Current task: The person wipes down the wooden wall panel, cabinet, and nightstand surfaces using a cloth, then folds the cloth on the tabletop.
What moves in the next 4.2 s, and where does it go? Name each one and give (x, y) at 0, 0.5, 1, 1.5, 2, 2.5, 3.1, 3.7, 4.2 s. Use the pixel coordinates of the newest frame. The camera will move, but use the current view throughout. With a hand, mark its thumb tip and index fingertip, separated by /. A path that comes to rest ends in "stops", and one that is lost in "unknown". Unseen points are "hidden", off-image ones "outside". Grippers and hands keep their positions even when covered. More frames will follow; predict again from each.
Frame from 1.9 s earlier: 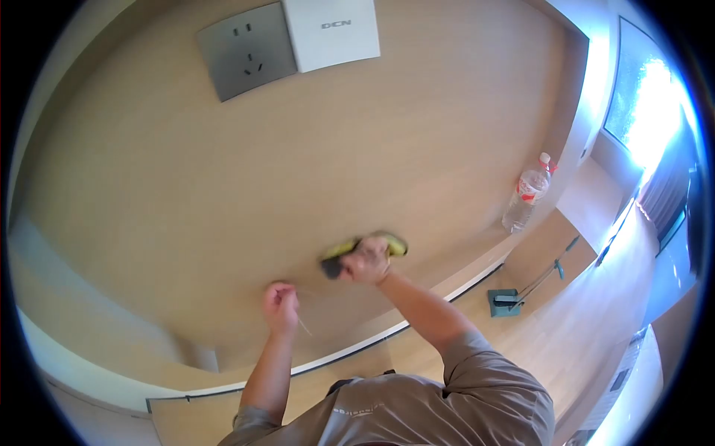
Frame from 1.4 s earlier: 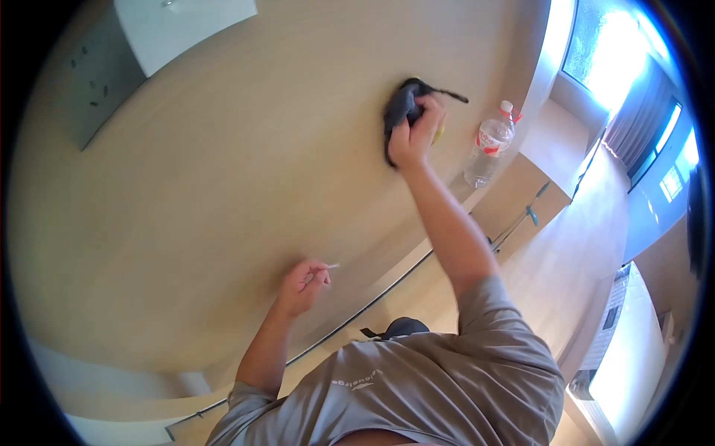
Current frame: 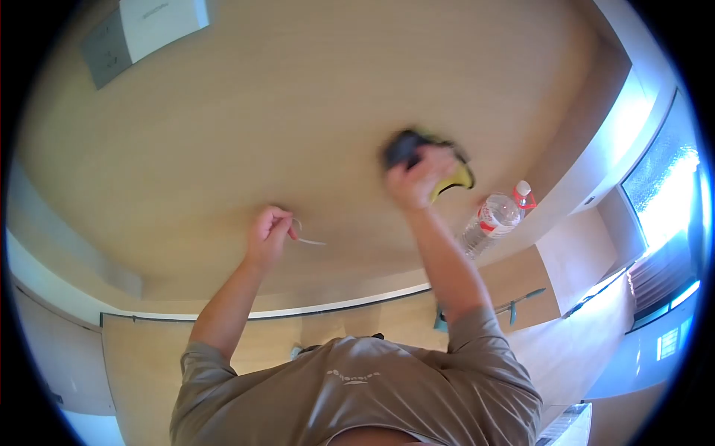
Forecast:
yellow and dark gray cloth: (422, 157) (403, 132) (207, 229) (394, 152) (403, 154) (234, 230) (261, 243) (335, 267) (333, 269)
thin pale strip: (305, 240) (204, 271) (190, 270) (192, 252) (191, 254) (191, 267) (190, 258) (265, 294) (428, 303)
left hand: (286, 219)/(288, 217) (207, 244)/(208, 242) (185, 246)/(184, 246) (185, 246)/(183, 245) (183, 245)/(182, 243) (183, 242)/(182, 240) (182, 241)/(183, 241) (254, 289)/(256, 286) (432, 309)/(433, 292)
right hand: (400, 161)/(414, 150) (368, 148)/(377, 133) (194, 241)/(196, 232) (385, 135)/(408, 131) (396, 139)/(415, 132) (218, 244)/(220, 234) (252, 261)/(251, 251) (321, 274)/(319, 261) (420, 318)/(413, 311)

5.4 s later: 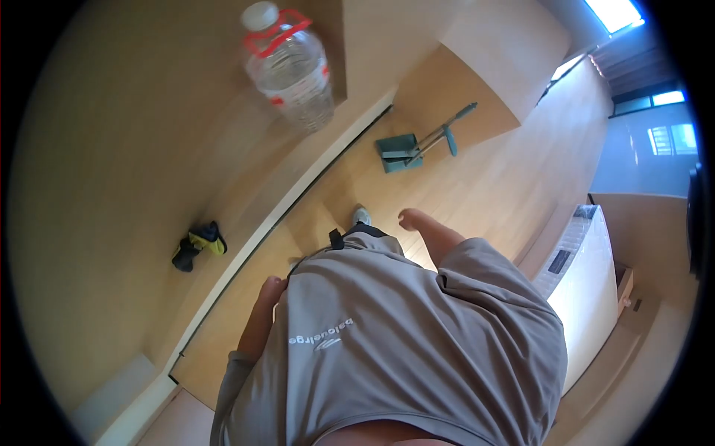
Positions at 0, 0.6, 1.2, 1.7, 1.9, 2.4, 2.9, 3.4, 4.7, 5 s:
yellow and dark gray cloth: (199, 244) (190, 248) (177, 305) (184, 294) (168, 331) (161, 341) (166, 334) (191, 377) outside outside
left hand: (287, 279)/(282, 287) (253, 318)/(250, 317) (184, 346)/(170, 347) (164, 338)/(154, 342) (168, 350)/(161, 352) (164, 370)/(150, 365) (174, 359)/(159, 350) (194, 391)/(197, 388) outside outside
right hand: (401, 222)/(399, 215) (197, 267)/(187, 253) (180, 320)/(169, 314) (186, 305)/(175, 303) (168, 338)/(159, 336) (161, 347)/(151, 346) (165, 339)/(156, 341) (187, 388)/(181, 384) outside outside

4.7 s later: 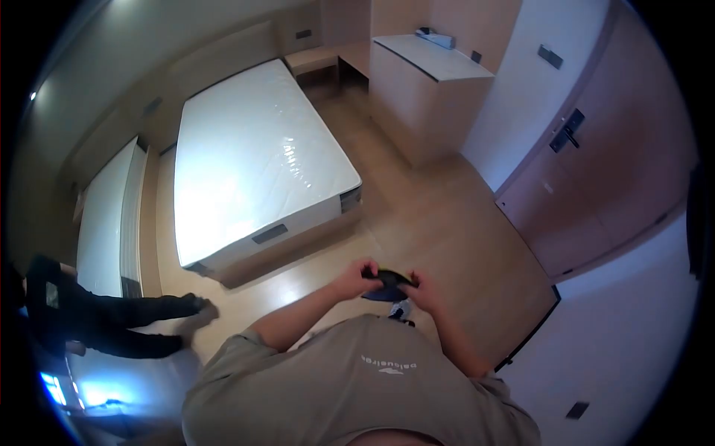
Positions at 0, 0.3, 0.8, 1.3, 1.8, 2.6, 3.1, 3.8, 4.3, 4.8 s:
yellow and dark gray cloth: (389, 284) (407, 212) (410, 125) (390, 93) (356, 60) (348, 44) (364, 57) (364, 56) (361, 56) (361, 50)
left hand: (379, 286)/(371, 275) (389, 210)/(385, 189) (391, 102)/(393, 105) (378, 72)/(377, 78) (346, 49)/(346, 52) (341, 33)/(341, 35) (345, 55)/(350, 56) (368, 66)/(373, 63) (362, 65)/(367, 64) (368, 56)/(371, 53)
right hand: (399, 288)/(402, 281) (430, 204)/(430, 203) (430, 100)/(429, 106) (406, 73)/(408, 80) (367, 47)/(371, 52) (353, 35)/(354, 38) (355, 60)/(361, 60) (361, 64)/(368, 62) (354, 61)/(362, 61) (361, 51)/(368, 50)

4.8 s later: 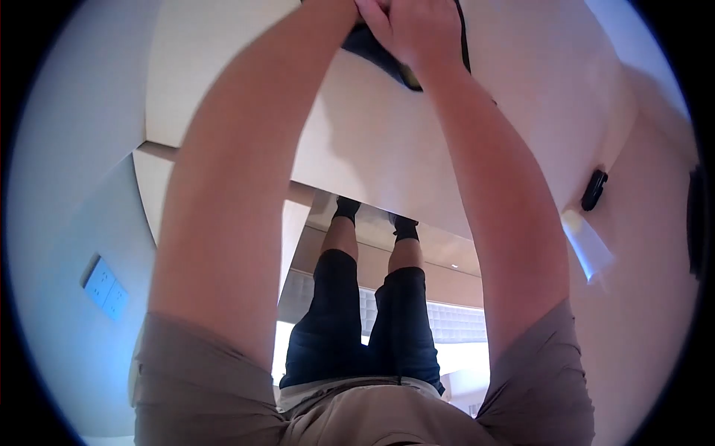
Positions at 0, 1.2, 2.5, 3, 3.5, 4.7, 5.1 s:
yellow and dark gray cloth: (391, 45) (216, 157) (269, 118) (225, 125) (198, 43) outside outside
translucent white plastic bottle: (587, 245) (204, 238) (159, 228) stops
small black case: (594, 190) (594, 190) (480, 152) (211, 213) stops
left hand: outside (341, 315)/(337, 302) (336, 185)/(325, 146) (330, 182)/(302, 149) (288, 103)/(266, 49) outside (244, 0)/outside
right hand: (354, 5)/outside (202, 262)/(188, 226) (476, 171)/(486, 158) (234, 193)/(207, 179) (246, 62)/(233, 26) unknown

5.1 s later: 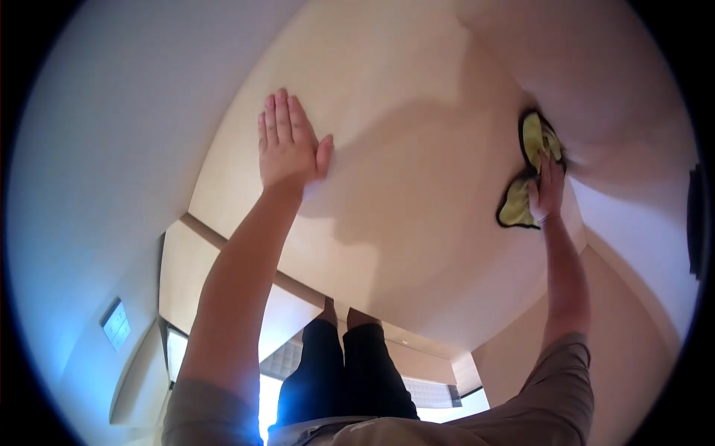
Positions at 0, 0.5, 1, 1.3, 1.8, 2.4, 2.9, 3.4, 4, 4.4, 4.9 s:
yellow and dark gray cloth: (533, 173) (356, 22) (563, 236) (521, 156) (549, 228) (496, 258) (432, 305) (443, 308) (483, 326) (509, 332) (529, 208)
left hand: (324, 136)/(289, 97) (325, 138)/(291, 98) (328, 137)/(296, 97) (327, 138)/(295, 97) (331, 137)/(310, 98) (325, 135)/(296, 96) (328, 134)/(300, 97) (332, 131)/(304, 94) (314, 120)/(300, 87) (309, 117)/(302, 88) (359, 131)/(328, 84)
right hand: (526, 175)/(540, 146) (355, 0)/outside (565, 224)/(574, 226) (496, 139)/(510, 137) (536, 215)/(549, 200) (461, 237)/(476, 233) (405, 307)/(412, 294) (424, 294)/(439, 297) (443, 325)/(460, 315) (493, 325)/(511, 325) (520, 186)/(546, 184)

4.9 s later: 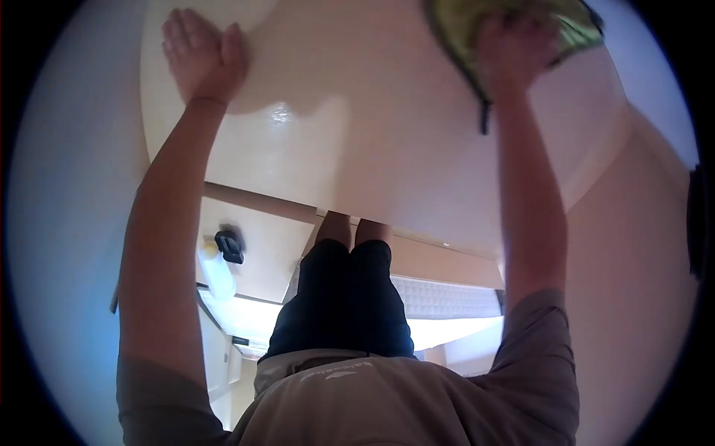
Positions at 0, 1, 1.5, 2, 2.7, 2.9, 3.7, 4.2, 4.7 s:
yellow and dark gray cloth: (503, 31) outside (362, 89) outside (412, 142) (451, 119) (466, 146) (503, 78) (474, 131)
left hand: (237, 26)/(185, 9) (226, 16)/(174, 6) (216, 30)/(174, 14) (216, 28)/(174, 14) (421, 205)/(442, 166) (468, 143)/(488, 103) (483, 173)/(494, 131) (515, 111)/(523, 63) (488, 163)/(497, 111)
right hand: (493, 19)/(530, 13) outside (355, 146)/(354, 104) outside (397, 194)/(409, 159) (442, 144)/(467, 106) (460, 174)/(472, 144) (493, 106)/(506, 80) (464, 167)/(475, 130)

